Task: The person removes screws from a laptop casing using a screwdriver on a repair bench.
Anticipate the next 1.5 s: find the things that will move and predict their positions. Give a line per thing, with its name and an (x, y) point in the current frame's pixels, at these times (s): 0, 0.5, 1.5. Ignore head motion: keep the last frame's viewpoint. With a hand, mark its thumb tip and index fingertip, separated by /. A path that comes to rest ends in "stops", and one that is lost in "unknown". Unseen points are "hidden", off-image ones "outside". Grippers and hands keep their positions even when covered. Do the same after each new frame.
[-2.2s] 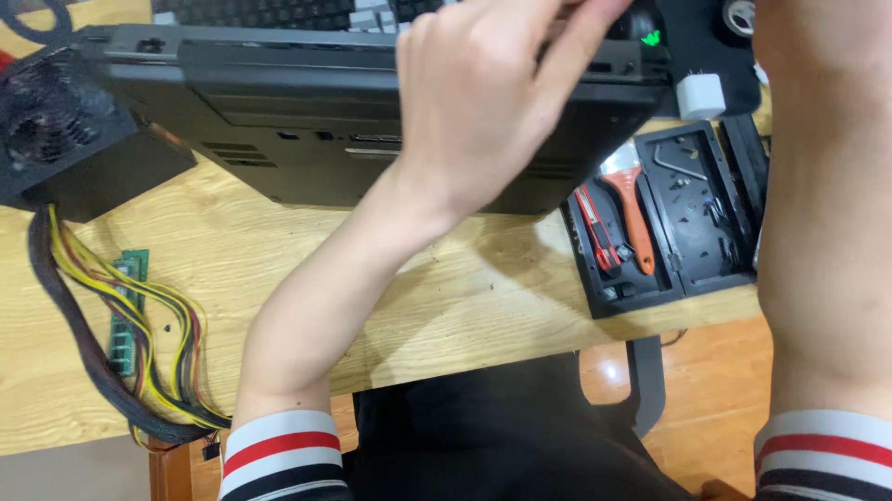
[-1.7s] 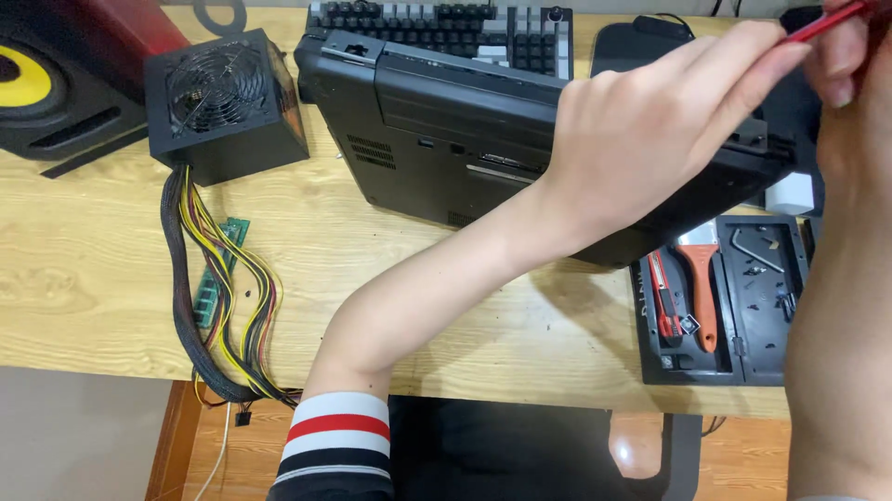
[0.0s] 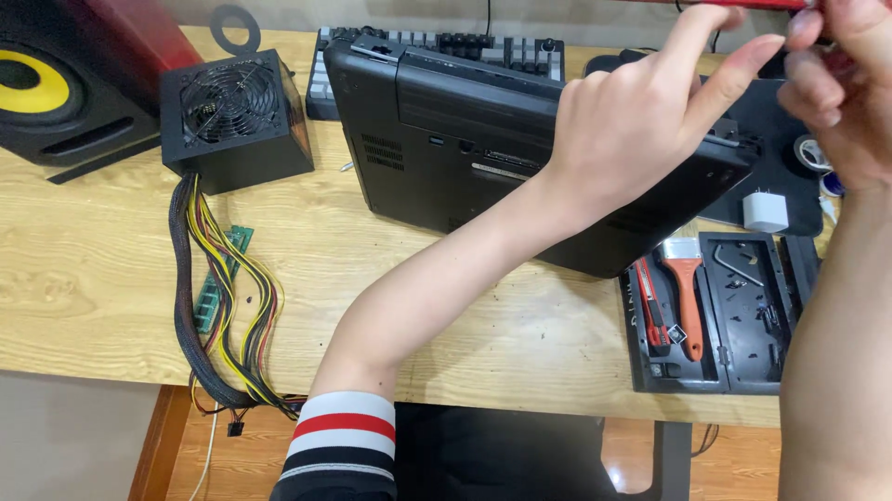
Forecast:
red-handled screwdriver: (780, 4) (775, 12) (764, 28)
left hand: (761, 70)/(721, 26) (726, 34)/outside (745, 52)/(732, 6)
right hand: (853, 5)/(826, 44) (811, 24)/(770, 52) (812, 52)/(777, 46)

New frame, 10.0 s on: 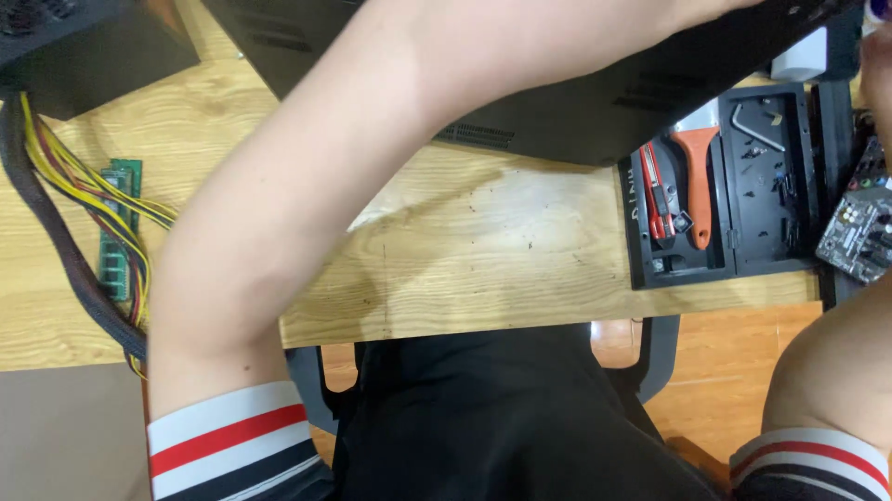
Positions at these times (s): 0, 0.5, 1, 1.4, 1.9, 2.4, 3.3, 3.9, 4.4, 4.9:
black laptop: hidden (494, 64) (478, 66) (464, 129) (441, 161) (443, 176) stops
red-handled screwdriver: hidden (878, 144) (731, 111) (702, 78) (602, 95) (639, 197) (619, 253) (565, 270) (566, 284) (545, 299)

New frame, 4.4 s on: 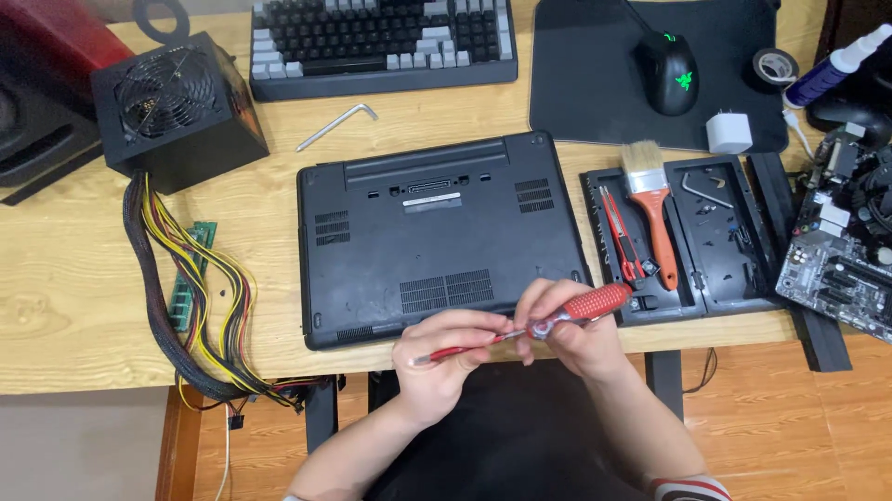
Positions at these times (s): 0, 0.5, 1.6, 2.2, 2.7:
red-handled screwdriver: (544, 326) (528, 341) (450, 211) (403, 221) (413, 211)
left hand: (490, 354)/(495, 336) (510, 373)/(502, 350) (429, 283)/(411, 244) (418, 261)/(414, 241) (424, 253)/(412, 250)
right hand: (563, 330)/(538, 315) (545, 353)/(524, 323) (438, 230)/(444, 204) (405, 253)/(387, 197) (395, 222)/(394, 176)

